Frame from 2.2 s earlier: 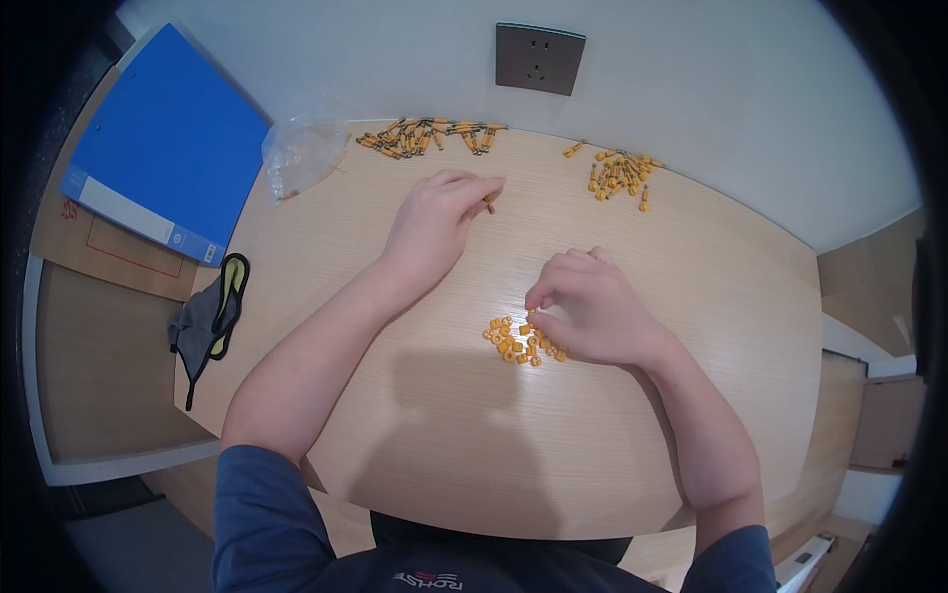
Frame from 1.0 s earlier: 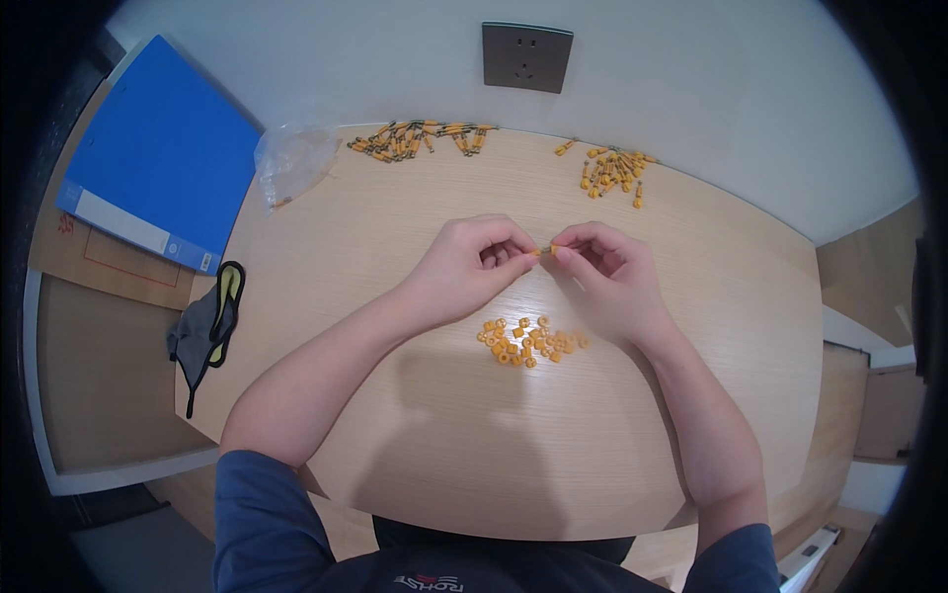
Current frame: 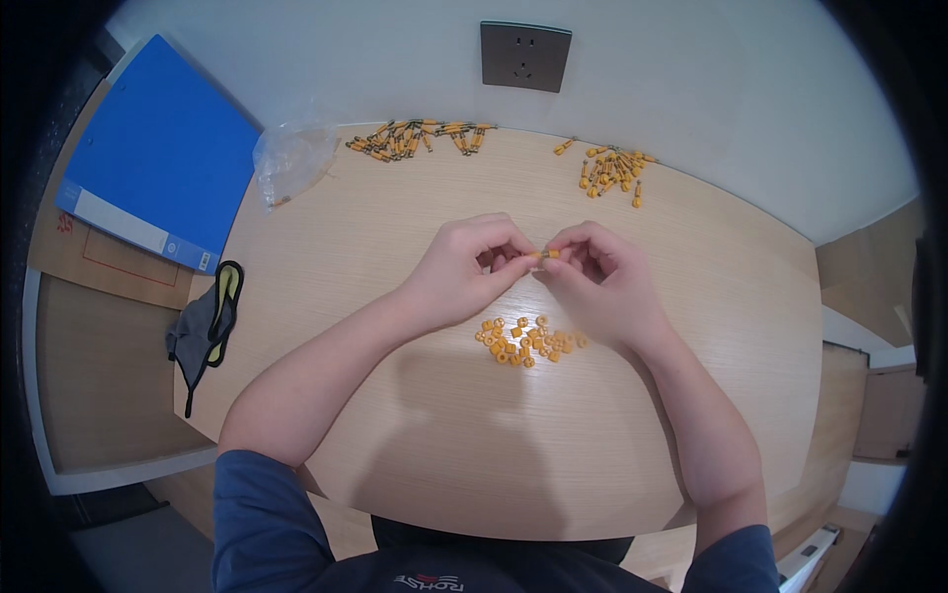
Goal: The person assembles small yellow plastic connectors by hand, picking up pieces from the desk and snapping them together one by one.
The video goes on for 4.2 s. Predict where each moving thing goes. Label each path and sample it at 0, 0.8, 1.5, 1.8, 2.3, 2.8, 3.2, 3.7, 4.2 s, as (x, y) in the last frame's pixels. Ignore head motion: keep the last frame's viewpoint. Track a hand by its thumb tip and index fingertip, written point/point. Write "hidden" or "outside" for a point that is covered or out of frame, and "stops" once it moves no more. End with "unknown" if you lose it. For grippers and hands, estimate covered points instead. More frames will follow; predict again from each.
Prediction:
yellow connector pin with dark metal ends: (539, 256) (539, 257) (542, 278) (545, 260) (522, 282) (574, 175) stops
small yellow plastic cap: (554, 254) (554, 254) (557, 258) (559, 259) (564, 220) (567, 184) stops
left hand: (532, 265)/(527, 265) (533, 265)/(526, 265) (539, 287)/(536, 280) (534, 271)/(533, 260) (497, 217)/(500, 211) (492, 213)/(495, 209) (485, 210)/(488, 201) (414, 160)/(377, 131) (478, 137)/(388, 130)
right hand: (554, 250)/(552, 242) (550, 252)/(554, 265) (551, 259)/(563, 295) (549, 258)/(549, 266) (541, 277)/(544, 273) (567, 244)/(572, 243) (562, 251)/(565, 255) stops

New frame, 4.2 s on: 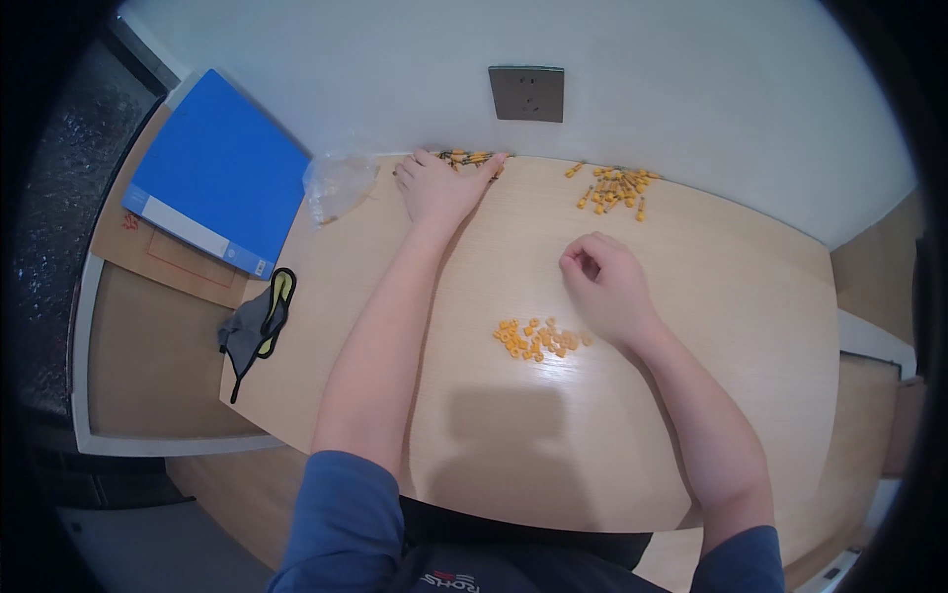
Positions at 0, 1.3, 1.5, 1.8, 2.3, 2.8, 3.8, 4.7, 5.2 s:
bunch of yellow connector pins: (456, 160) (469, 163) (470, 163) (471, 164) (473, 162) (470, 163) (473, 188) (477, 203) (477, 203)
left hand: (500, 165)/(423, 159) (494, 156)/(444, 150) (495, 156)/(445, 149) (496, 157)/(448, 149) (489, 160)/(459, 151) (487, 160)/(467, 152) (500, 193)/(486, 185) (419, 178)/(424, 174) (429, 193)/(436, 183)

